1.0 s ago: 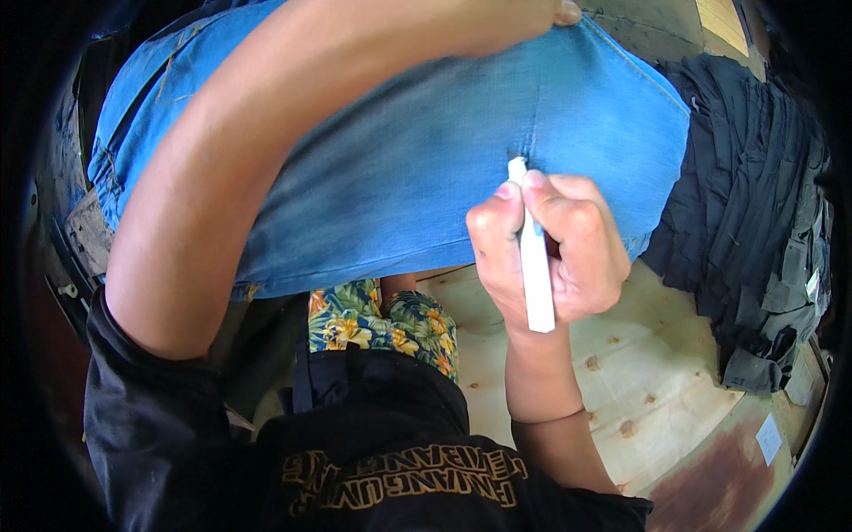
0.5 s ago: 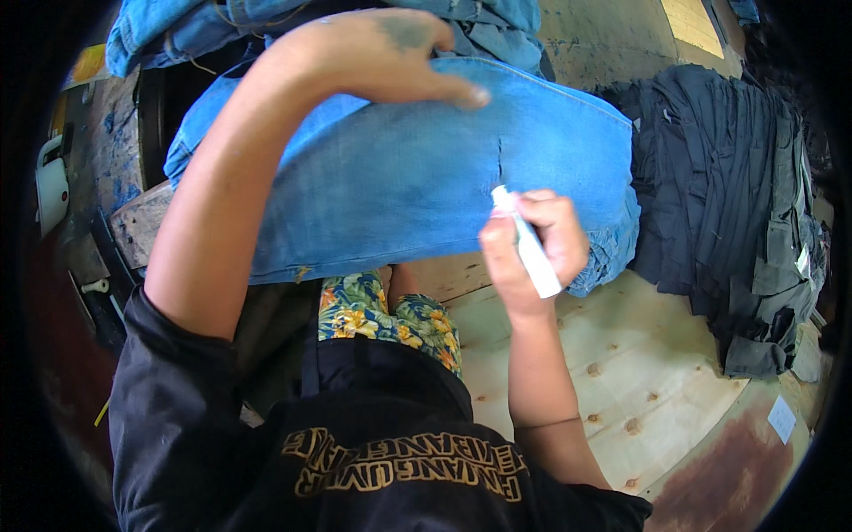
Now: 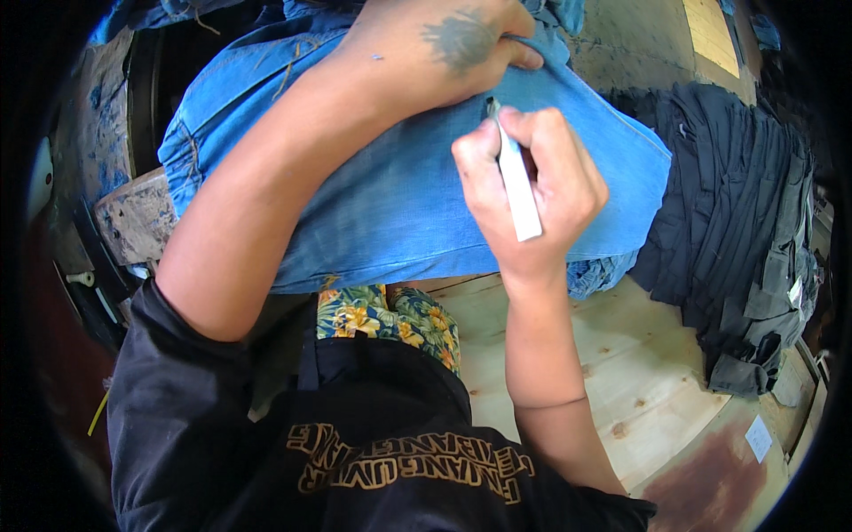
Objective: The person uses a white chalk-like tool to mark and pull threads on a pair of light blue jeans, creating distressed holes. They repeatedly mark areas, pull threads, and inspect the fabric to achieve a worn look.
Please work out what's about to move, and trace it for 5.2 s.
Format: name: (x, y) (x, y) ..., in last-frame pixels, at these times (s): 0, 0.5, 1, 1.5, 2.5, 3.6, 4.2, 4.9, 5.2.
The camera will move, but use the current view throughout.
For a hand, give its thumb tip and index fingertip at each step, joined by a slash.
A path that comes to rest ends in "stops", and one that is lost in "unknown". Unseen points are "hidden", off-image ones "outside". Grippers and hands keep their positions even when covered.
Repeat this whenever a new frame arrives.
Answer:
white stick-shaped cutting tool: (515, 173) (458, 251) (474, 189) (474, 219) (467, 224) (479, 191) (470, 239) (468, 221) (461, 216)
light blue jeans: (419, 173) (394, 173) (391, 169) (392, 170) (391, 171) (382, 163) (388, 167) (373, 164) (377, 167)
left hand: (522, 62)/(488, 59) (507, 54)/(477, 54) (493, 49)/(474, 47) (499, 45)/(474, 41) (511, 45)/(471, 41) (470, 41)/(454, 42) (482, 32)/(469, 36) (461, 26)/(456, 22) (464, 28)/(456, 22)
right hand: (496, 132)/(506, 138) (454, 204)/(459, 204) (458, 149)/(467, 154) (451, 175)/(467, 177) (450, 181)/(460, 179) (460, 147)/(470, 147) (457, 184)/(467, 193) (446, 166)/(457, 180) (446, 165)/(458, 176)

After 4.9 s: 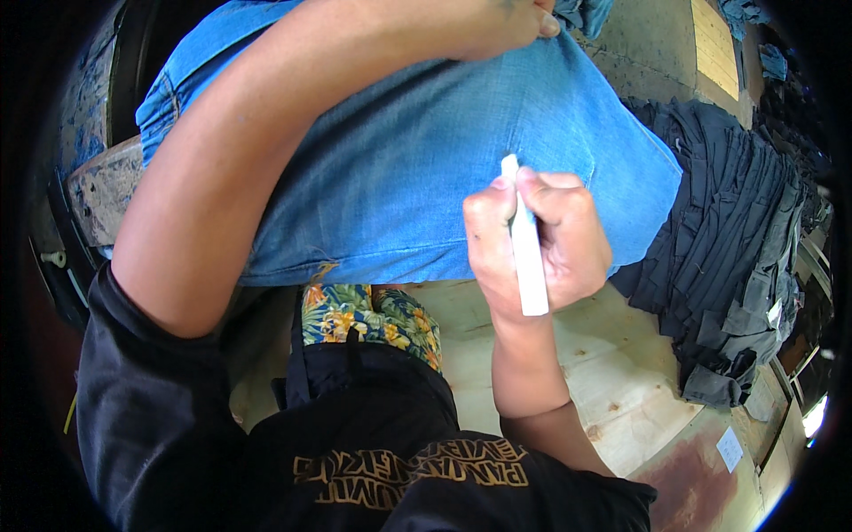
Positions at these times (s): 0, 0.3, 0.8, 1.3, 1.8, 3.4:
white stick-shaped cutting tool: (524, 237) (513, 229) (519, 245) (660, 261) (717, 248) (547, 298)
light blue jeans: (415, 157) (417, 161) (425, 163) (499, 211) (533, 217) (506, 181)
left hand: (553, 25)/(538, 17) (554, 27)/(536, 18) (566, 33)/(546, 23) (620, 71)/(588, 43) (600, 41)/(471, 15) (571, 26)/(557, 5)
right hand: (503, 172)/(520, 191) (500, 170)/(517, 186) (507, 180)/(521, 202) (647, 218)/(671, 197) (730, 224)/(736, 205) (535, 233)/(555, 229)

